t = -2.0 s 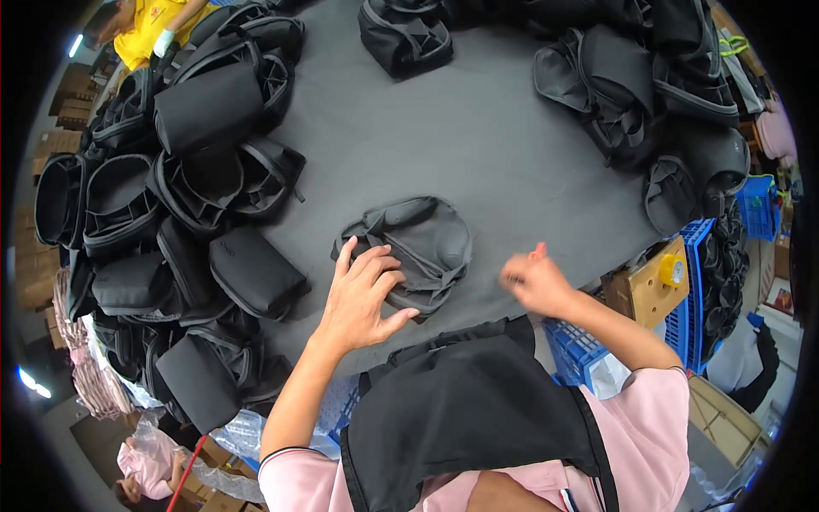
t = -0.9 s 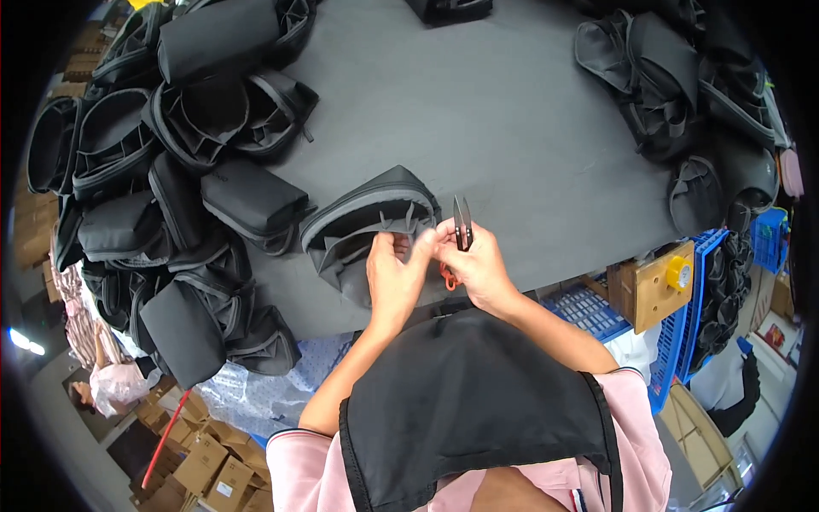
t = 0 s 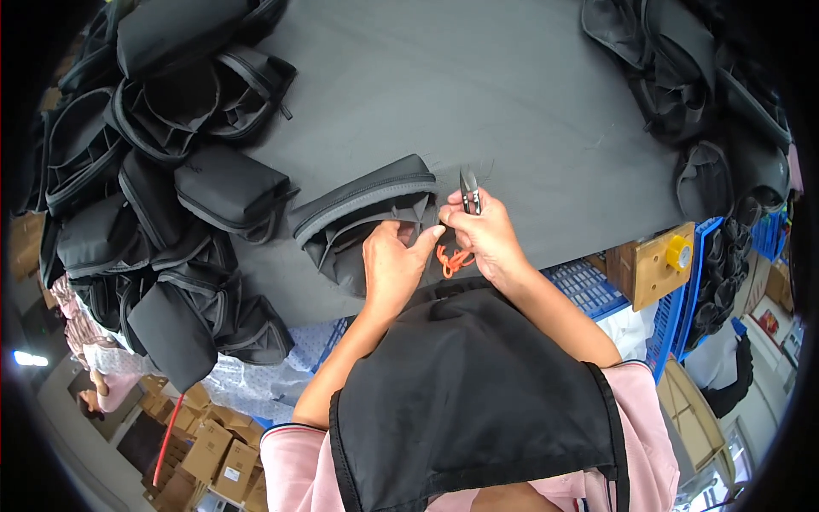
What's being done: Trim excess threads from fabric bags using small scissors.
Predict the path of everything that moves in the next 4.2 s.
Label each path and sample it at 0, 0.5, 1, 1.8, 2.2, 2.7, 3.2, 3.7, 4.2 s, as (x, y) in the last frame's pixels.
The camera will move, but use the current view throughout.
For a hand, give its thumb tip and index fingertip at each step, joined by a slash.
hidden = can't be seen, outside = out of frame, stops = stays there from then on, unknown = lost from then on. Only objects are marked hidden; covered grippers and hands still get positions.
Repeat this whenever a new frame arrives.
small thread scissors with orange cord: (471, 197) (474, 227) (457, 219) (457, 218) (466, 238) (443, 240) (469, 231) (446, 210) (468, 192)
black zippered fabric pouch: (367, 223) (360, 221) (364, 220) (362, 219) (362, 207) (365, 211) (368, 199) (371, 208) (395, 236)
left hand: (438, 230)/(411, 231) (424, 225)/(408, 219) (427, 225)/(409, 224) (425, 220)/(410, 224) (421, 202)/(415, 209) (425, 206)/(417, 211) (423, 214)/(411, 198) (412, 243)/(393, 233) (445, 259)/(451, 252)
right hand: (445, 211)/(450, 197) (456, 229)/(461, 203) (458, 226)/(456, 208) (458, 221)/(456, 208) (459, 240)/(455, 227) (449, 245)/(448, 232) (453, 238)/(450, 220) (437, 220)/(428, 213) (449, 196)/(450, 198)

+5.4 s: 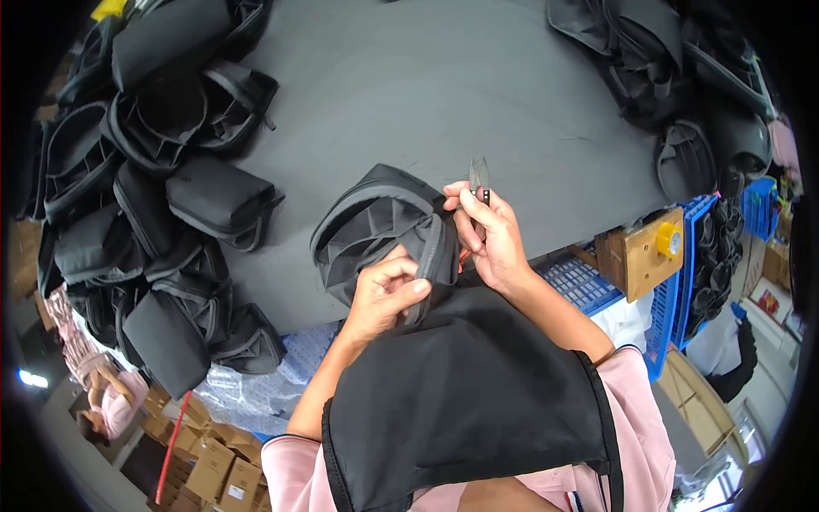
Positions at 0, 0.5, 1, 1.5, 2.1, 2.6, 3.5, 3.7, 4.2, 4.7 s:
small thread scissors with orange cord: (481, 187) (481, 232) (466, 253) (474, 267) (459, 232) (437, 151) (462, 226) (462, 222) (457, 215) (445, 188)
black zippered fabric pouch: (384, 237) (393, 233) (404, 235) (406, 241) (378, 210) (367, 226) stops
left hand: (428, 286)/(421, 284) (383, 294)/(410, 268) (409, 261)/(425, 249) (414, 267)/(427, 250) (344, 180)/(366, 171) (429, 191)/(403, 200) (427, 187)/(407, 187) (429, 189)/(408, 189) (428, 183)/(407, 187) (421, 234)/(401, 222)
right hand: (466, 193)/(446, 195) (468, 240)/(473, 212) (464, 262)/(465, 244) (471, 275)/(472, 256) (432, 257)/(451, 219) (415, 173)/(416, 167) (448, 233)/(451, 218) (446, 230)/(448, 215) (455, 226)/(460, 208) (426, 204)/(431, 204)

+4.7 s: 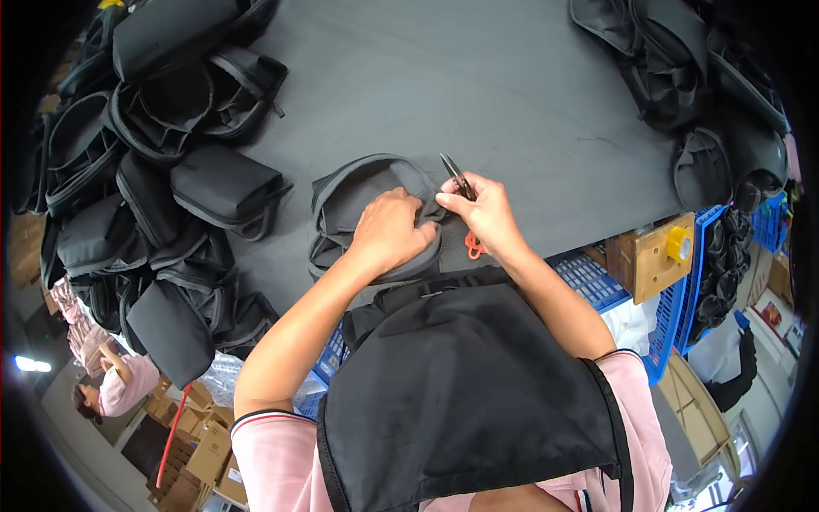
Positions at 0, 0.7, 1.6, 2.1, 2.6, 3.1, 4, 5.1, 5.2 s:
small thread scissors with orange cord: (459, 180) (478, 202) (460, 169) (439, 182) (480, 217) (462, 208) (465, 278) (497, 324) (506, 329)
black zippered fabric pouch: (376, 218) (388, 228) (386, 225) (391, 222) (394, 232) (395, 238) (392, 270) (393, 252) (404, 233)
left hand: (433, 227)/(413, 213) (437, 207)/(425, 214) (435, 219)/(424, 215) (450, 210)/(438, 204) (443, 229)/(432, 214) (440, 241)/(420, 233) (419, 249)/(411, 238) (396, 296)/(414, 255) (363, 279)/(394, 248)
right hand: (439, 195)/(444, 196) (457, 212)/(461, 205) (435, 193)/(449, 180) (449, 182)/(449, 168) (470, 224)/(470, 202) (466, 218)/(460, 196) (462, 291)/(462, 266) (479, 327)/(481, 306) (483, 322)/(489, 297)

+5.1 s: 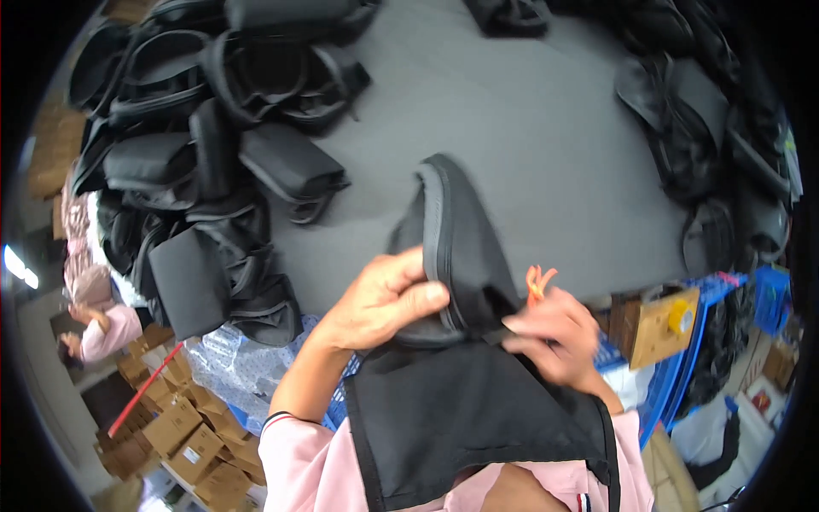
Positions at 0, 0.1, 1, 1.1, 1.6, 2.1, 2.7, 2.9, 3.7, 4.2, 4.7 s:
small thread scissors with orange cord: (522, 335) (530, 339) (519, 252) (517, 250) (521, 226) (411, 157) (199, 87) (189, 92) (181, 75) (185, 92) (204, 101)
black zippered fabric pouch: (450, 256) (462, 243) (81, 132) (77, 146) (77, 146) (77, 146) (77, 146) (74, 139) (84, 105) (82, 128) (128, 80)
black zippered fabric pouch: (164, 73) (164, 73) (164, 73) (164, 73) (164, 73) (164, 73) (161, 81) (166, 79) (167, 61) (166, 80) (189, 69)
black zippered fabric pouch: (100, 67) (100, 67) (100, 67) (100, 67) (100, 67) (100, 67) (100, 67) (99, 76) (120, 44) (114, 67) (142, 30)
black zippered fabric pouch: hidden hidden (72, 194) (72, 194) (72, 194) (72, 194) (102, 154) (102, 149) (105, 118) (110, 138) (126, 146)
left hand: (452, 287)/(468, 262) (424, 270)/(451, 253) (89, 153)/(83, 175) (99, 164)/(86, 178) (163, 269)/(116, 284) (111, 219)/(70, 232) (149, 153)/(106, 134) (145, 146)/(106, 125) (144, 106)/(110, 87) (111, 115)/(95, 124) (162, 121)/(147, 93)
right hand: (505, 338)/(513, 316) (511, 332)/(522, 308) (498, 256)/(497, 258) (495, 256)/(494, 261) (499, 220)/(490, 232) (379, 157)/(361, 159) (182, 97)/(176, 85) (179, 105)/(177, 91) (176, 86)/(173, 74) (184, 96)/(179, 87) (200, 109)/(192, 105)

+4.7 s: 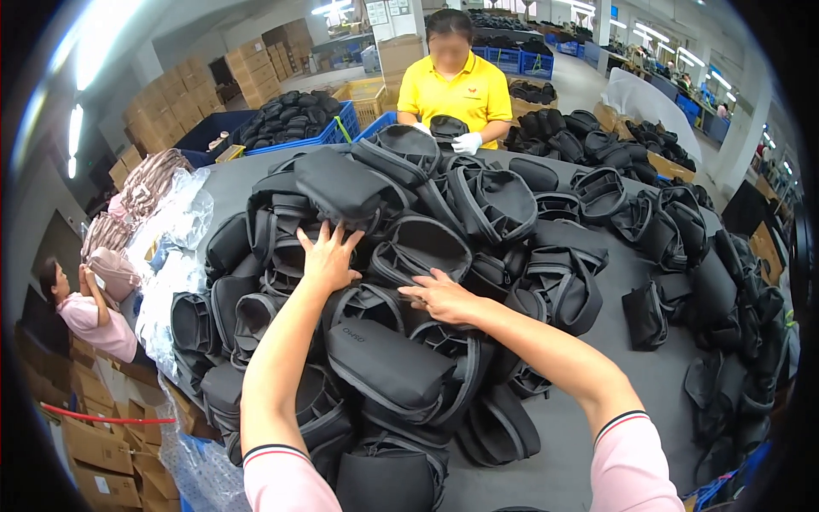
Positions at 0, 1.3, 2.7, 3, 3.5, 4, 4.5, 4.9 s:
small thread scissors with orange cord: (420, 300) (542, 376) (622, 482) (623, 471) (614, 472) (613, 479) (659, 485) (691, 457)
black zippered fabric pouch: (340, 186) (315, 210) hidden hidden hidden hidden hidden hidden
black zippered fabric pouch: (421, 253) (432, 273) (432, 273) (432, 273) (432, 273) (432, 273) hidden hidden
black zippered fabric pouch: (296, 256) (362, 262) hidden hidden hidden hidden hidden hidden
black zippered fabric pouch: outside outside outside outside (407, 505) (398, 503) stops
left hand: (357, 275)/(360, 230) (384, 230)/(388, 204) (550, 511)/(535, 501) outside (431, 498)/(387, 511) outside (522, 493)/(509, 487) (643, 338)/(658, 315)
right hand: (414, 306)/(401, 290) (542, 375)/(524, 362) (625, 474)/(609, 471) (616, 474)/(604, 473) (605, 475)/(594, 477) (605, 480)/(593, 483) (655, 480)/(645, 483) (687, 456)/(678, 455)

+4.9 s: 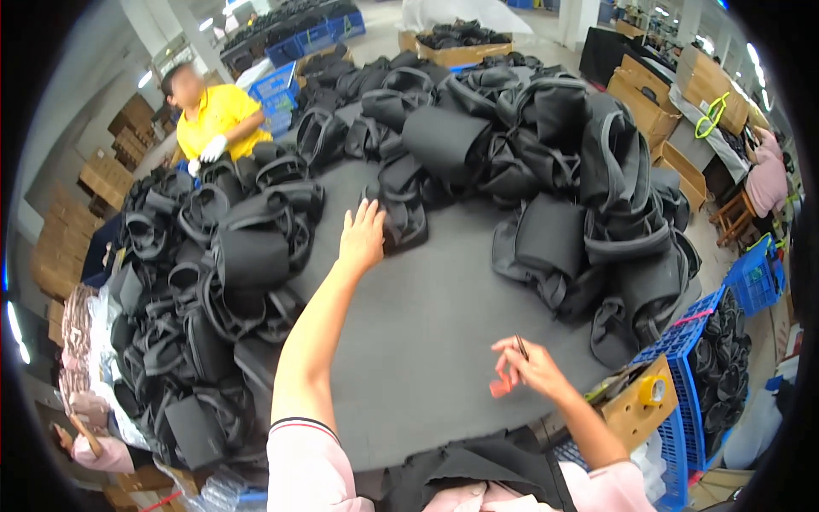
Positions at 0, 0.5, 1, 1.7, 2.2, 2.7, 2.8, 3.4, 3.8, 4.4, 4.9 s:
small thread scissors with orange cord: (522, 349) (476, 357) (449, 376) (454, 357) (459, 375) (461, 372) (468, 371) (469, 362) (461, 370) (448, 366) (454, 366)
black zippered fabric pouch: (398, 220) (378, 297) (386, 386) (387, 387) (387, 386) (389, 390) (391, 387) (390, 378) stops
left hand: (379, 242)/(380, 213) (397, 332)/(389, 313) (428, 385)/(416, 400) (427, 380)/(424, 382) (427, 378)/(422, 389) (432, 379)/(422, 394) (432, 378)/(421, 392) (436, 377)/(420, 395) (436, 375)/(421, 395) stops
right hand: (506, 352)/(494, 352) (460, 354)/(451, 363) (431, 388)/(437, 389) (438, 364)/(442, 369) (456, 382)/(458, 368) (458, 378)/(460, 368) (451, 378)/(453, 372) (449, 373)/(452, 362) (456, 375)/(453, 365) stops

